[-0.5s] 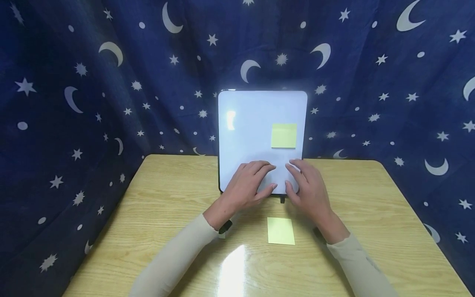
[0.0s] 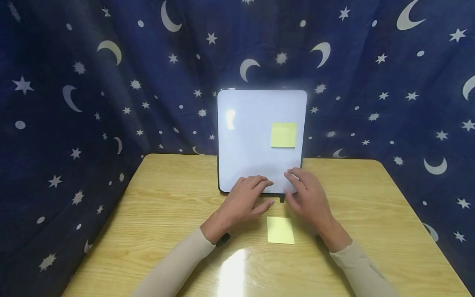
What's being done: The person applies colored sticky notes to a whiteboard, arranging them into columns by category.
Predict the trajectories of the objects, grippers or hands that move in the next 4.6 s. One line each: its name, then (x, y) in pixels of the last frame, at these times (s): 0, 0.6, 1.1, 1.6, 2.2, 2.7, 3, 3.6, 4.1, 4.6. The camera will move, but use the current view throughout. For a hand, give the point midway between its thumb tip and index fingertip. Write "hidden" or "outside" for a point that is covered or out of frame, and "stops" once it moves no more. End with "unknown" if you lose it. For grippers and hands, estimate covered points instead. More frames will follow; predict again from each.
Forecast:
left hand: (275, 193) (274, 207) (276, 215) (275, 226) (275, 234) (275, 233) (275, 234) (276, 236) (274, 231) (273, 232)
right hand: (288, 182) (286, 198) (287, 209) (283, 224) (283, 233) stops

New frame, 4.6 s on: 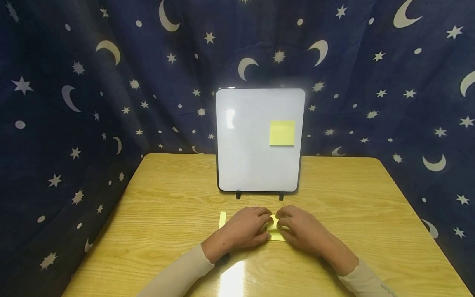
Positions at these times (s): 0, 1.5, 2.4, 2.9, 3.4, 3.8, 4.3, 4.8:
yellow square sticky note: (276, 224) (274, 220) (274, 219) (274, 218) (274, 219) (274, 218) (274, 215) (274, 214)
left hand: (272, 230) (273, 249) stops
right hand: (283, 231) (282, 224) (285, 225) (284, 224) (285, 222) (285, 219) (284, 216) (283, 214)

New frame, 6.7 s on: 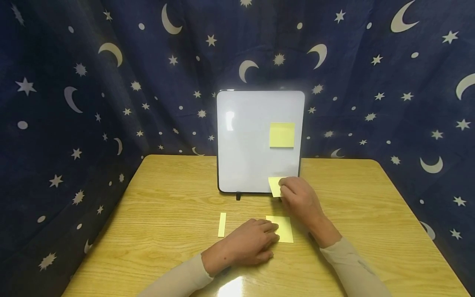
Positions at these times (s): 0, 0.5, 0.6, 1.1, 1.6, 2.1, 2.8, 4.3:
yellow square sticky note: (278, 187) (278, 182) (278, 182) (278, 178) (277, 174) (277, 171) stops
left hand: (277, 249) (271, 230) (269, 224) (248, 189) (223, 167) (217, 160) (219, 163) (219, 164)
right hand: (288, 191) (289, 188) (289, 187) (288, 183) (286, 178) stops

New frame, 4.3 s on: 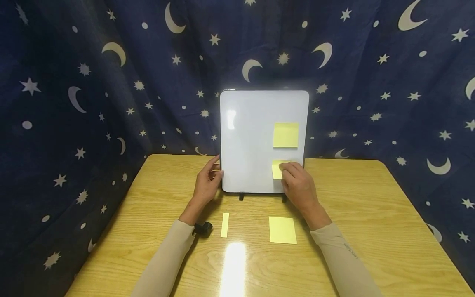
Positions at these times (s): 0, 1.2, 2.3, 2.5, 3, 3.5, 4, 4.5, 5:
left hand: (222, 164) (222, 164) (222, 166) (222, 167) (221, 169) (223, 169) (239, 173) (254, 178) (267, 176)
right hand: (290, 178) (286, 180) (292, 187) stops

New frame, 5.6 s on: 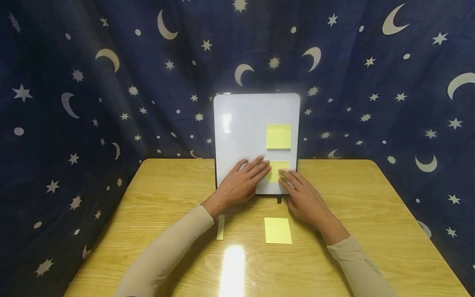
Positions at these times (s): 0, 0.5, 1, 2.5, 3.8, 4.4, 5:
left hand: (265, 176) (269, 176) (272, 177) (283, 177) (281, 176) (267, 177) (254, 182)

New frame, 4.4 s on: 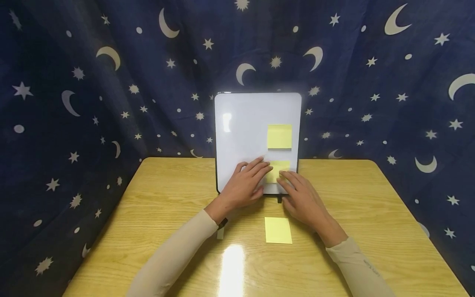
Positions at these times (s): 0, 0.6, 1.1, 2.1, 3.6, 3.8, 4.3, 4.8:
left hand: (268, 177) (255, 181) (237, 179) (216, 170) (214, 188) (217, 200) (218, 224) (222, 232)
right hand: (283, 189) (278, 191) (270, 195) (244, 210) (222, 231) stops

